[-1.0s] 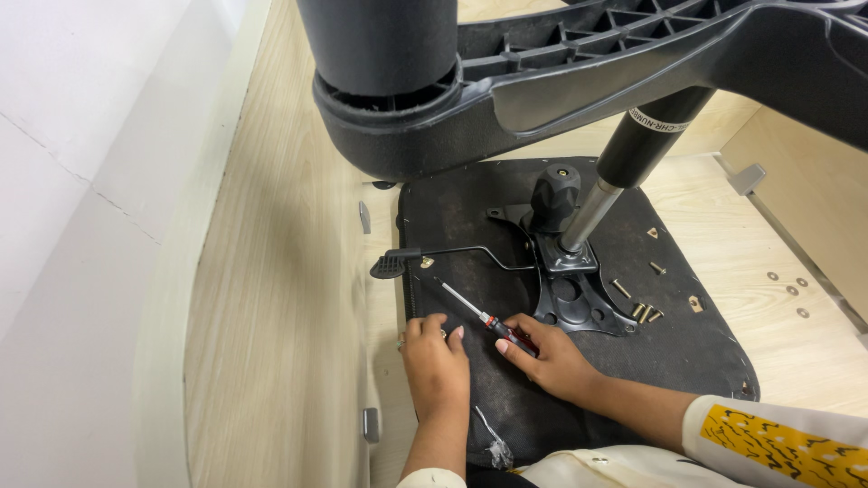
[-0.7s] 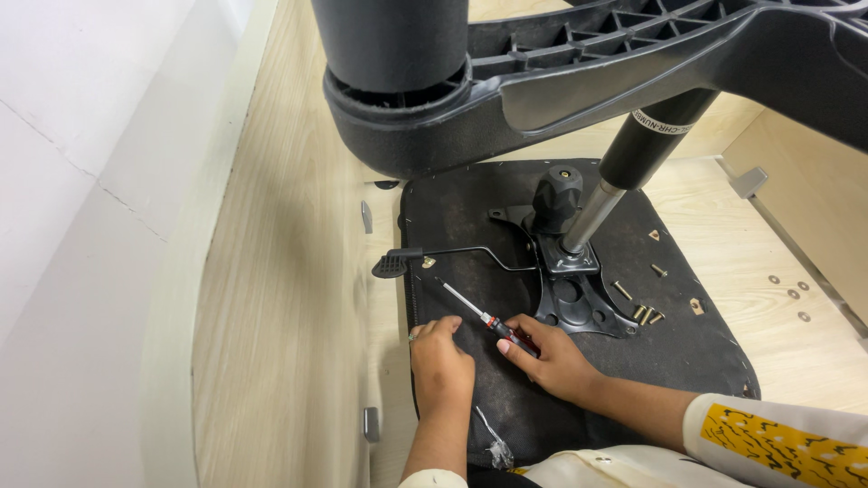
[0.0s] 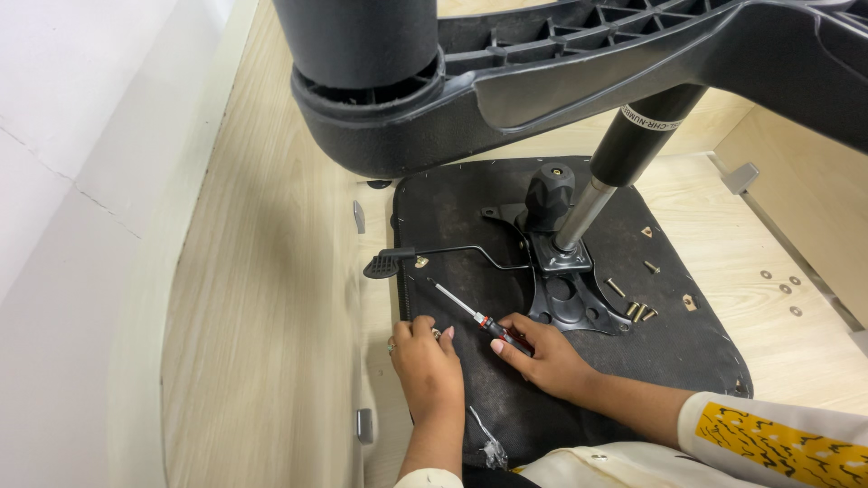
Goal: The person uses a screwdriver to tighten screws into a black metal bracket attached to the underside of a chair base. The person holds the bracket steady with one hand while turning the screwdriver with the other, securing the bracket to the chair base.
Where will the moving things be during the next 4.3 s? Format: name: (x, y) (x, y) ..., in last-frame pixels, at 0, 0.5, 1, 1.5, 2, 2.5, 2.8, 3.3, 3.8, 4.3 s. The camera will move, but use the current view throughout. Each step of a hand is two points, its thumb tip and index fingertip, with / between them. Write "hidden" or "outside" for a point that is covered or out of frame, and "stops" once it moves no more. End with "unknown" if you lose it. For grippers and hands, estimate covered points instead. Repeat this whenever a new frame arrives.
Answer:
left hand: (443, 334)/(432, 324) (443, 332)/(432, 323) (453, 340)/(451, 317) (443, 350)/(449, 319) (441, 342)/(441, 322) (442, 346)/(441, 325) (441, 336)/(437, 331) (442, 335)/(437, 328) (441, 331)/(436, 321) (443, 341)/(445, 316)

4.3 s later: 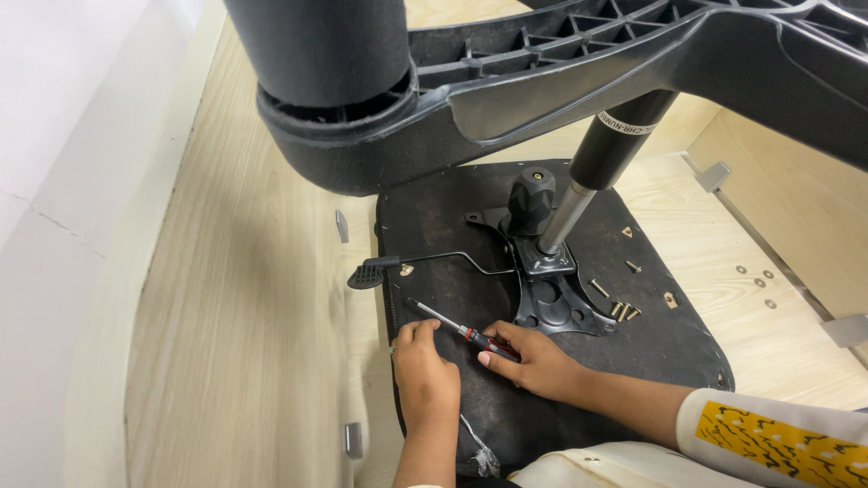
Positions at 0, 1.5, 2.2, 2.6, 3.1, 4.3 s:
red and black screwdriver: (464, 331) (460, 332) (467, 330) (473, 337) (469, 333) (447, 322)
left hand: (431, 351)/(432, 326) (425, 363)/(415, 343) (421, 342)/(415, 347) (432, 347)/(418, 339) (429, 346)/(431, 339) (425, 345)/(422, 342)
right hand: (481, 360)/(480, 348) (478, 360)/(478, 350) (494, 348)/(477, 322) (497, 350)/(476, 329) (494, 345)/(477, 329) (471, 322)/(452, 313)

